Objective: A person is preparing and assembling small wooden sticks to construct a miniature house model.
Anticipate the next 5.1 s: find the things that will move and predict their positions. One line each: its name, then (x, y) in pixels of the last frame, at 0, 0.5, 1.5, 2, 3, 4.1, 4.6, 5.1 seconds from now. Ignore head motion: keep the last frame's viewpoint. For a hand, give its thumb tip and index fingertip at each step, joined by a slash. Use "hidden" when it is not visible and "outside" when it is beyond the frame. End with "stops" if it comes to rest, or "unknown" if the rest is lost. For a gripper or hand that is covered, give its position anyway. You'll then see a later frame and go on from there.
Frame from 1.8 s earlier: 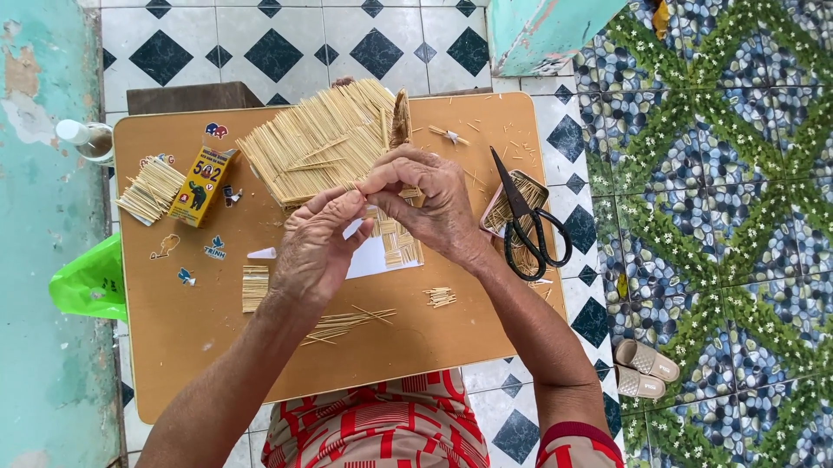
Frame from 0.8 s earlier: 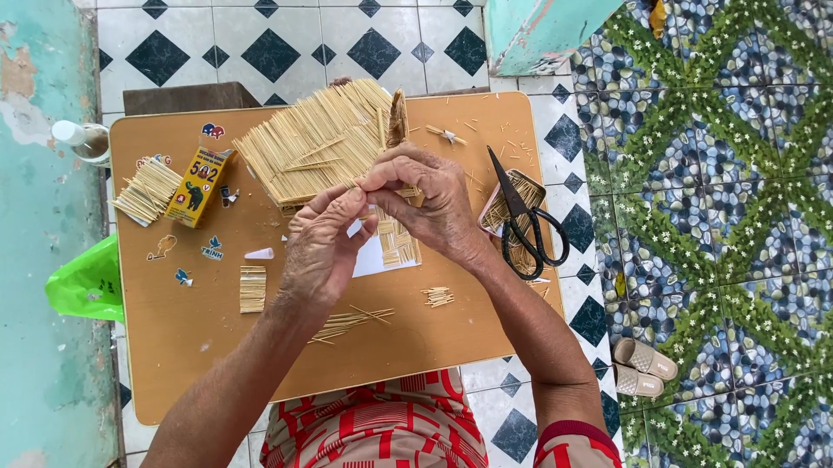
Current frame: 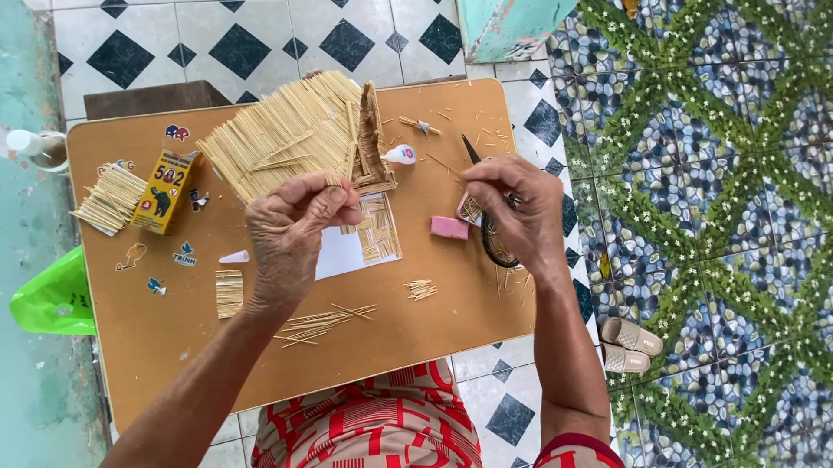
black scissors: (489, 208) (497, 204) (448, 119) (433, 180) (439, 235) (452, 246) (458, 249) (458, 249)
small bunch of short wooden sticks: (335, 179) (342, 168) (356, 75) (386, 150) (392, 211) (407, 219) (423, 219) (424, 220)
left hand: (347, 184)/(349, 187) (355, 173)/(356, 174) (366, 89)/(363, 103) (388, 165)/(390, 161) (397, 222)/(396, 215) (413, 233)/(413, 230) (423, 234)/(424, 232) (427, 235)/(428, 233)
right hand: (467, 184)/(462, 179) (507, 241)/(519, 206) (452, 184)/(426, 88) (438, 249)/(415, 155) (426, 289)/(414, 208) (448, 264)/(428, 233) (460, 264)/(436, 231) (442, 268)/(434, 229)

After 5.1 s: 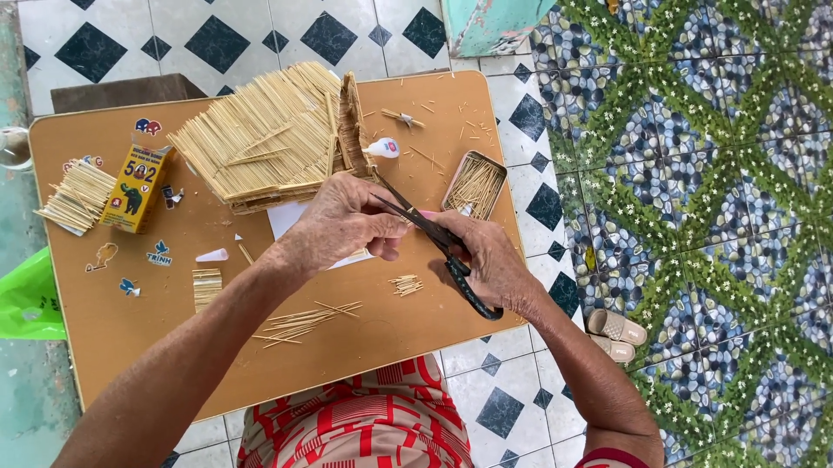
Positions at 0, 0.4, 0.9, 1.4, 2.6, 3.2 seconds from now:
black scissors: (442, 242) (463, 234) (484, 186) (465, 185) (471, 192) (471, 192)
small bunch of short wooden sticks: (407, 213) (406, 212) (361, 207) (365, 240) (366, 262) (369, 263)
left hand: (410, 228)/(411, 226) (408, 221)/(408, 219) (368, 218)/(370, 211) (369, 247)/(371, 230) (379, 268)/(366, 222) (354, 280)/(365, 230)
right hand: (427, 262)/(418, 223) (444, 241)/(442, 235) (488, 218)/(505, 173) (469, 209)/(486, 173) (368, 266)/(364, 256) (373, 251)/(371, 250)

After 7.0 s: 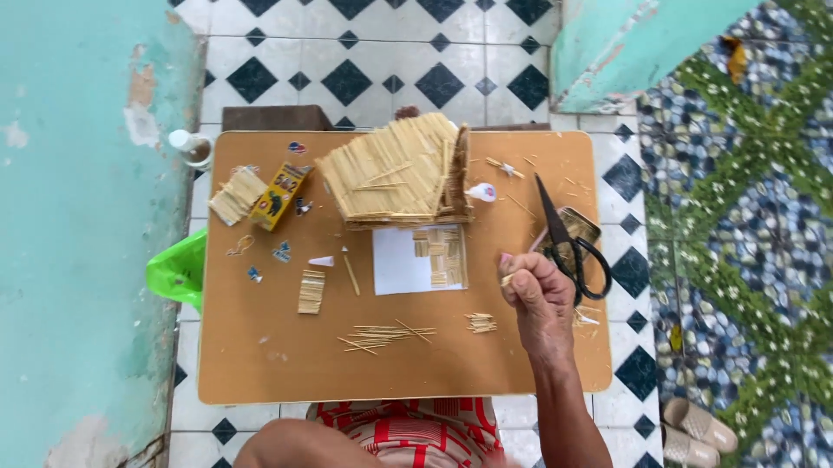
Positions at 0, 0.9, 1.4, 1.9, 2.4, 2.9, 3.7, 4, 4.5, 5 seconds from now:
small bunch of short wooden sticks: (508, 279) (468, 286) (459, 340) (440, 332) (452, 329) (458, 324) (473, 326) (474, 330) (464, 328) (451, 329)
single short wooden stick: hidden hidden hidden hidden hidden hidden hidden hidden (479, 322) (497, 305)
right hand: (515, 273)/(510, 281) (472, 290)/(472, 286) (463, 338)/(464, 339) (444, 335)/(445, 331) (464, 328)/(462, 315) (460, 324)/(463, 321) (479, 324)/(482, 329) (480, 328)/(478, 325) (486, 321)/(485, 318) (502, 305)/(505, 303)

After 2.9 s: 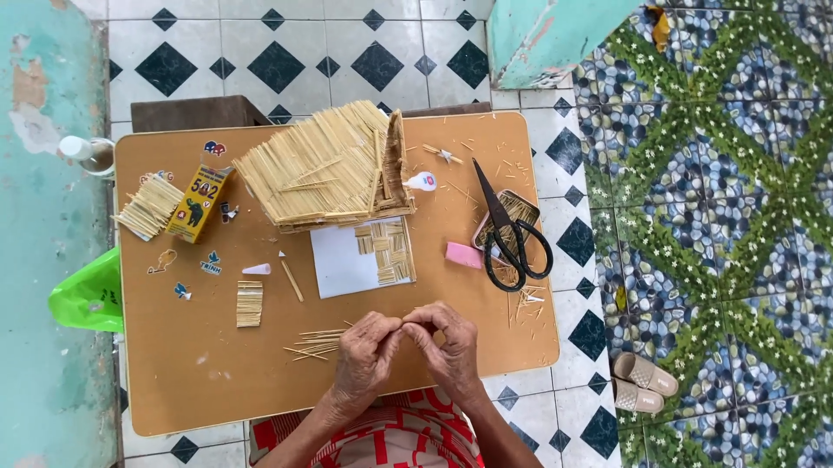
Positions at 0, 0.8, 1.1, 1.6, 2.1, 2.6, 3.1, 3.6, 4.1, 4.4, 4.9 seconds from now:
small bunch of short wooden sticks: (402, 324) (418, 323) (420, 326) (411, 326) (397, 328) (383, 331) hidden hidden hidden hidden hidden
single short wooden stick: hidden hidden hidden (426, 317) (442, 297) (444, 295) (441, 295) (439, 297) (438, 297) (436, 303) (432, 303)
left hand: (403, 329)/(404, 328) (416, 326)/(416, 325) (419, 329)/(420, 326) (409, 329)/(406, 322) (383, 334)/(382, 329) (370, 332)/(378, 325) (359, 324)/(366, 316) (375, 319)/(385, 310) (362, 313)/(371, 303) (366, 308)/(376, 298) (364, 305)/(380, 292)
right hand: (404, 324)/(406, 321) (423, 321)/(427, 325) (426, 323)/(423, 322) (432, 315)/(430, 313) (447, 297)/(450, 295) (452, 294)/(452, 293) (448, 294)/(448, 293) (448, 293)/(445, 294) (445, 295)/(442, 295) (442, 299)/(439, 300) (439, 301)/(436, 301)

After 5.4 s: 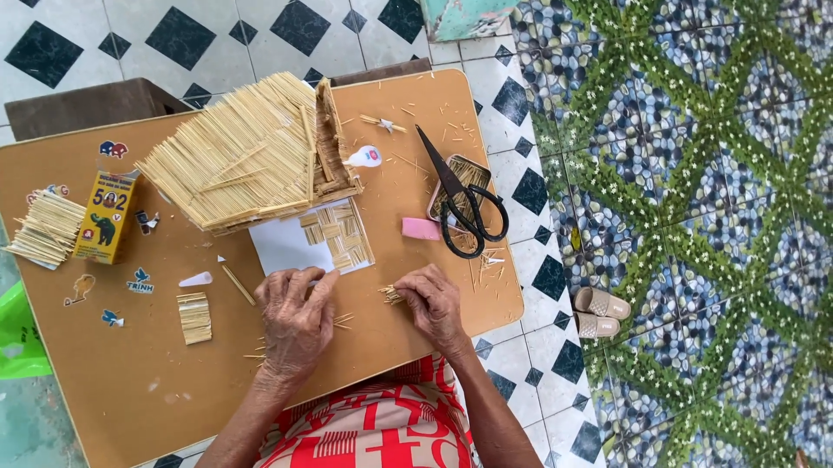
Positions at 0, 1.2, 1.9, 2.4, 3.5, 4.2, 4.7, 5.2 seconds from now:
single short wooden stick: (392, 287) (399, 286) (396, 288) (389, 290) hidden (358, 258) stops
left hand: (324, 291)/(336, 276) (326, 285)/(332, 277) (335, 297)/(341, 290) (333, 297)/(339, 289) (355, 302)/(351, 302) (358, 304)/(351, 309) stops
right hand: (397, 287)/(395, 286) (403, 285)/(402, 283) (401, 289)/(400, 288) (395, 295)/(393, 290) (397, 285)/(392, 273) (383, 263)/(365, 250) stops

